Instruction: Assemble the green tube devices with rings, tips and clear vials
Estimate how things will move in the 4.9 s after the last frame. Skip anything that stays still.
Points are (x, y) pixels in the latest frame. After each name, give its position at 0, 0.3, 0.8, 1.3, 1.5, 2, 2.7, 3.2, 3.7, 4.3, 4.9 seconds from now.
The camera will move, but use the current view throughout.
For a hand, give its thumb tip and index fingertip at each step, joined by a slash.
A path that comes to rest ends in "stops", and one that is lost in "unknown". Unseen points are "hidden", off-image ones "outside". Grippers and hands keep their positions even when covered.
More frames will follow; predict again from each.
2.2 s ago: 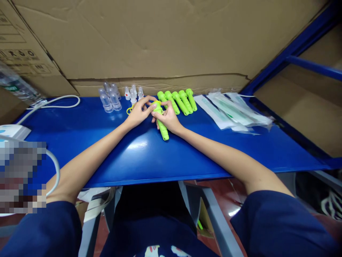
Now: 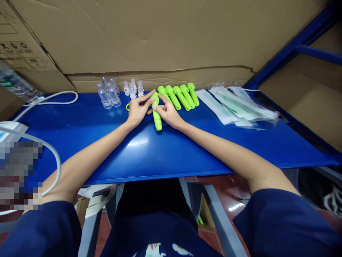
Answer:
left hand: (156, 98)/(155, 92) (157, 98)/(155, 93) (157, 98)/(154, 89) (158, 98)/(152, 94) (158, 98)/(150, 94) (161, 103)/(151, 98) (162, 103)/(151, 102) (155, 97)/(152, 99) (153, 95)/(153, 99) (154, 95)/(151, 101) (155, 97)/(151, 98)
right hand: (149, 106)/(152, 93) (149, 105)/(152, 95) (152, 103)/(154, 96) (152, 104)/(156, 96) (151, 105)/(157, 95) (150, 110)/(159, 98) (151, 110)/(160, 100) (150, 110)/(160, 98) (150, 112)/(157, 99) (150, 114)/(158, 101) (149, 109)/(161, 99)

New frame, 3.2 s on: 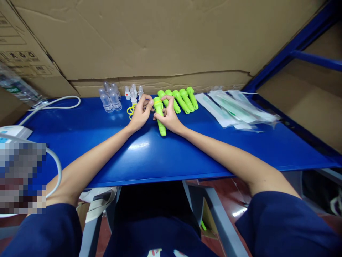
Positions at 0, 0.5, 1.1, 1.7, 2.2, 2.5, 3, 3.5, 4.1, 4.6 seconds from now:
left hand: (155, 101)/(152, 103) (153, 100)/(153, 103) (154, 99)/(151, 106) (155, 102)/(152, 102) (159, 105)/(154, 103) (157, 103)/(154, 105) (159, 104)/(155, 103) stops

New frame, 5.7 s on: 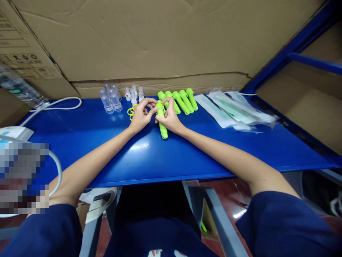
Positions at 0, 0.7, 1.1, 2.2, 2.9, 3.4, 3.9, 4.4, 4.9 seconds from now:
yellow rubber ring: (160, 105) (159, 104) (158, 103) (157, 102) (157, 103) (157, 103) (157, 102) (155, 105) (151, 105)
left hand: (159, 107)/(157, 105) (160, 107)/(154, 105) (159, 105)/(154, 103) (158, 105)/(152, 102) (160, 107)/(154, 107) (160, 105)/(152, 103) (160, 107)/(153, 102) (151, 100)/(158, 102) (150, 97)/(148, 107)

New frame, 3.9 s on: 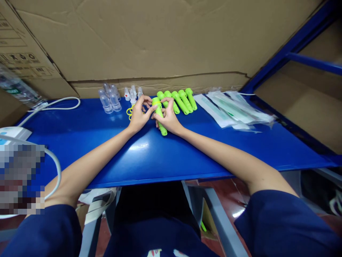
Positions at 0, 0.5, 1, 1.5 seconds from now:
yellow rubber ring: (156, 102) (154, 105) (150, 105) (147, 104)
left hand: (160, 107)/(152, 102) (151, 100)/(157, 101) (149, 97)/(147, 107) (143, 96)/(149, 101)
right hand: (151, 114)/(158, 105) (150, 114)/(156, 106) (148, 120)/(153, 106) (148, 117)/(150, 104)

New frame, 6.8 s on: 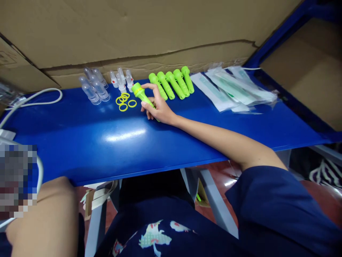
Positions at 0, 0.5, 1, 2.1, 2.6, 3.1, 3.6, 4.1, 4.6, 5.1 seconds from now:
green plastic tube: (145, 99) (145, 98) (150, 102) stops
yellow rubber ring: (137, 89) (137, 88) (140, 85) (144, 87) stops
right hand: (140, 103)/(141, 88) (140, 103)/(141, 89) (142, 98)/(142, 87) (140, 104)/(148, 89) (141, 102)/(149, 89) (140, 103)/(150, 90) (139, 102)/(149, 89) (140, 102)/(150, 89) (141, 101)/(151, 92) (140, 101)/(148, 89)

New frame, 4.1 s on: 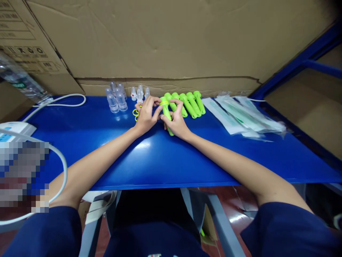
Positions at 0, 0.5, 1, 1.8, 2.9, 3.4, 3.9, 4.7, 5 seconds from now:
green plastic tube: (168, 117) (168, 116) (168, 117) (165, 117) (165, 119) (166, 120) (163, 114) (159, 105) (163, 104)
yellow rubber ring: (164, 103) (164, 102) (164, 103) (166, 101) (164, 103) (164, 104) (161, 101) (156, 97) (161, 96)
left hand: (163, 105)/(160, 103) (163, 106)/(160, 103) (162, 107)/(161, 102) (162, 106)/(160, 103) (162, 106)/(162, 104) (163, 106)/(163, 106) (156, 110)/(161, 105) (152, 116)/(150, 115) (151, 110)/(151, 111)

